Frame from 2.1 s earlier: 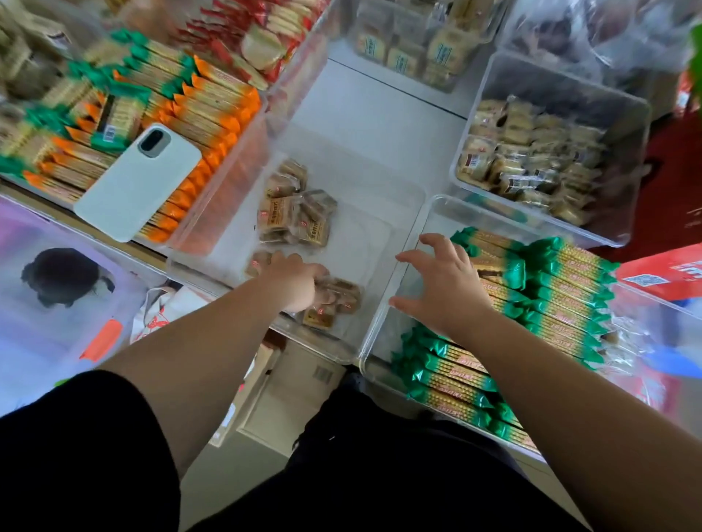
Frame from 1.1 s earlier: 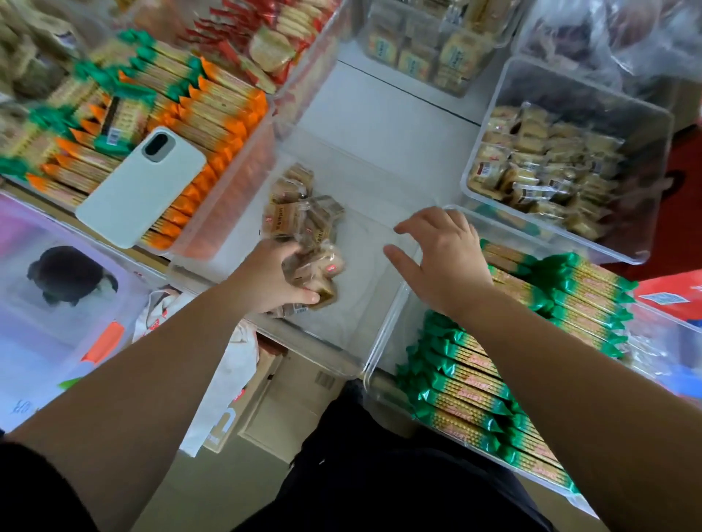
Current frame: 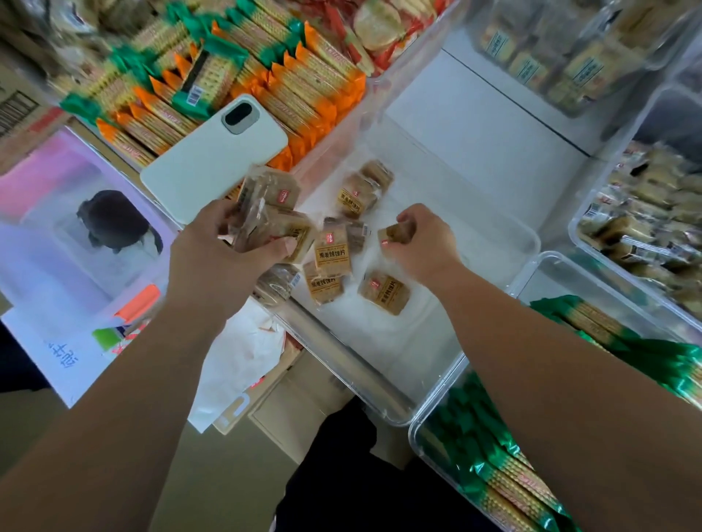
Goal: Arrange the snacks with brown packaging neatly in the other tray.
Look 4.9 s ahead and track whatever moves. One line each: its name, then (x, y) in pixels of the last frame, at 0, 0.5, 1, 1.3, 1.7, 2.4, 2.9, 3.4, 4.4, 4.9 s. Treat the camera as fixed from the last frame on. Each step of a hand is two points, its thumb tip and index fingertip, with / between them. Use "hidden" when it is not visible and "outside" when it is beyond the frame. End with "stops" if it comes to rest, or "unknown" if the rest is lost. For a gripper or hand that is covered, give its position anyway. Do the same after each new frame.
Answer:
bunch of brown snack packets: (269, 219) (255, 235) (256, 235) (254, 235) (257, 236) (264, 234) (496, 298) outside outside outside
small stack of brown snack packets: (338, 247) (338, 247) (336, 253) (325, 249) (337, 257) (366, 273) (667, 370) outside outside outside
left hand: (289, 238)/(254, 208) (273, 249)/(240, 228) (272, 247)/(239, 222) (268, 247)/(239, 224) (269, 249)/(239, 222) (280, 246)/(248, 220) (524, 327)/(484, 274) outside outside outside
right hand: (388, 243)/(398, 219) (366, 318)/(386, 285) (329, 271)/(337, 258) (299, 271)/(314, 251) (344, 295)/(344, 239) (363, 314)/(372, 244) (617, 435)/(665, 317) outside outside/(679, 512) outside

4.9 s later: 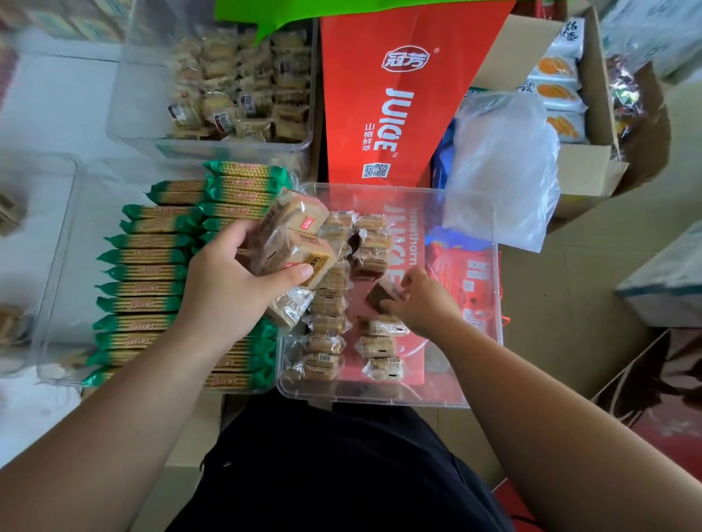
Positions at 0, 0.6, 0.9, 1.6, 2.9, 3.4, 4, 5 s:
small stack of brown snack packets: (381, 348) (381, 348) (381, 348) (381, 348) (381, 348) (376, 335) (372, 334) (367, 318)
brown snack packet: (384, 295) (371, 280) (380, 289) (373, 298) (372, 279) stops
right hand: (386, 300)/(402, 286) (377, 294)/(383, 274) (383, 300)/(395, 285) (413, 299)/(358, 280) (367, 290)/(393, 278) (365, 306)/(374, 294) (366, 319)/(400, 299) (383, 377)/(391, 357)

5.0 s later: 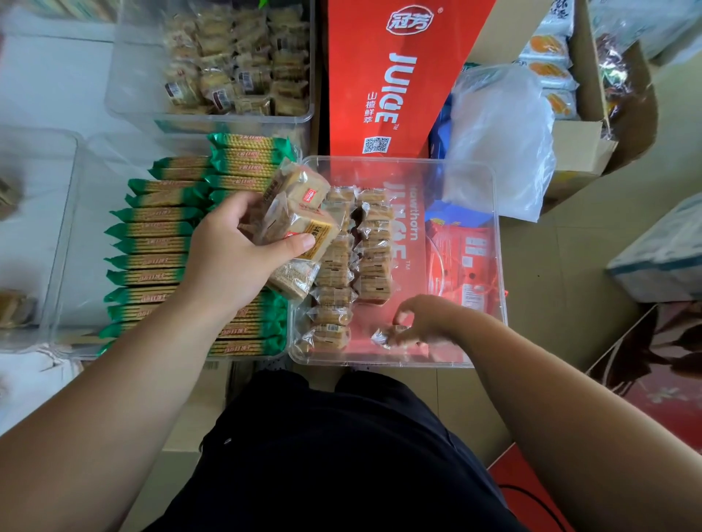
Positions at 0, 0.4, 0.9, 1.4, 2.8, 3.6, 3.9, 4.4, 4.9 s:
bunch of brown snack packets: (297, 224) (298, 228) (364, 258) (373, 268) (332, 261) (314, 261) (315, 266) (318, 277) (313, 276)
brown snack packet: hidden hidden hidden (382, 264) (377, 340) (390, 335) (380, 322) (403, 328) (378, 336)
left hand: (314, 236)/(283, 206) (313, 243)/(283, 210) (380, 262)/(355, 239) (344, 224)/(360, 233) (319, 229)/(321, 235) (327, 242)/(300, 219) (328, 252)/(303, 229) (331, 262)/(308, 241) (328, 261)/(304, 239)
right hand: (390, 346)/(397, 328) (374, 307)/(395, 295) (407, 233)/(405, 238) (387, 262)/(395, 256) (397, 236)/(393, 246) (388, 333)/(379, 302) (383, 324)/(382, 307) (411, 338)/(413, 313) (375, 347)/(375, 326)

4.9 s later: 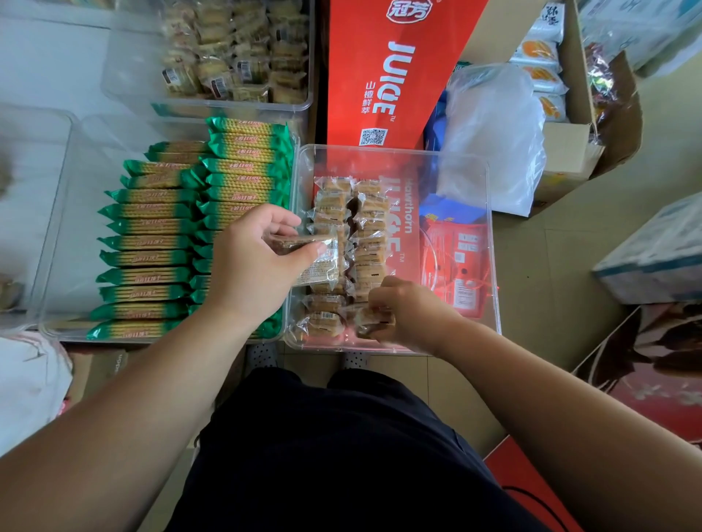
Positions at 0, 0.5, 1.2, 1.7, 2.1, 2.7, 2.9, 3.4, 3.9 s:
bunch of brown snack packets: (309, 258) (303, 255) (306, 256) (323, 253) (321, 216) (327, 185) stops
brown snack packet: (373, 321) (370, 322) (374, 323) (392, 320) (411, 217) (402, 186) (402, 187) (400, 192) (407, 191)
left hand: (325, 244)/(301, 221) (317, 239)/(294, 217) (322, 242)/(299, 220) (337, 245)/(318, 221) (336, 220)/(315, 187) (327, 174)/(310, 145) (333, 176)/(310, 135) (329, 183)/(307, 147) (327, 184)/(302, 149)
right hand: (369, 334)/(369, 313) (365, 322)/(365, 312) (366, 330)/(363, 314) (394, 305)/(385, 301) (417, 200)/(414, 208) (414, 191)/(404, 191) (415, 188)/(414, 185) (378, 200)/(412, 196) (370, 217)/(362, 234)

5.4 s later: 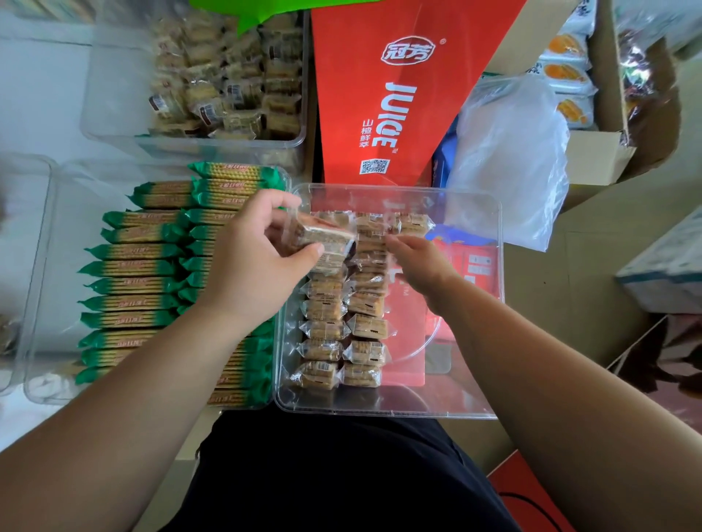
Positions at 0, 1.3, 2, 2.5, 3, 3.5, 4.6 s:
brown snack packet: (1, 333) (1, 333) (1, 333) (1, 333) (1, 333) outside outside
brown snack packet: hidden (410, 275) (409, 255) (408, 243) hidden hidden hidden
left hand: (320, 248)/(301, 206) (374, 291)/(366, 250) (385, 300)/(383, 244) (382, 299)/(384, 241) (205, 237)/(198, 214) outside outside
right hand: (385, 235)/(378, 250) (407, 263)/(414, 253) (421, 258)/(427, 250) (402, 252)/(431, 223) (328, 219)/(346, 207) (6, 265)/(26, 229) outside

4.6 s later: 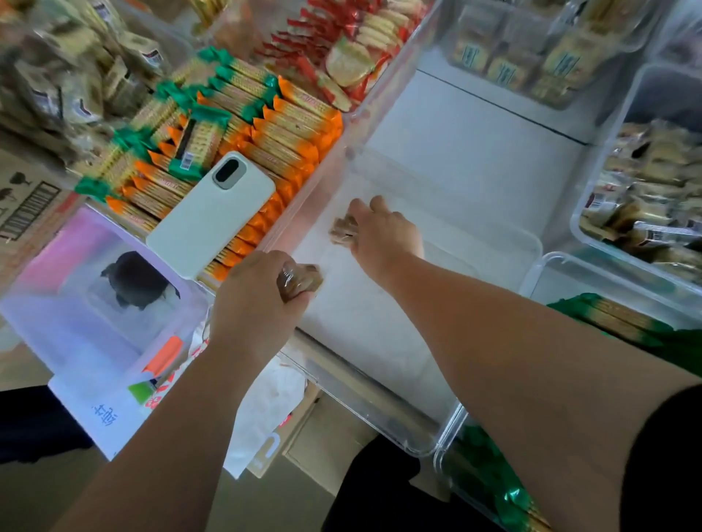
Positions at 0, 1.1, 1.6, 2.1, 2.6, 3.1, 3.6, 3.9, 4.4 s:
brown snack packet: (298, 281) outside outside outside outside outside outside outside outside
pair of brown snack packets: (348, 229) outside outside outside outside stops
left hand: (306, 292)/(292, 274) outside outside outside outside outside outside outside outside
right hand: (364, 238)/(358, 214) outside outside outside outside outside outside outside outside

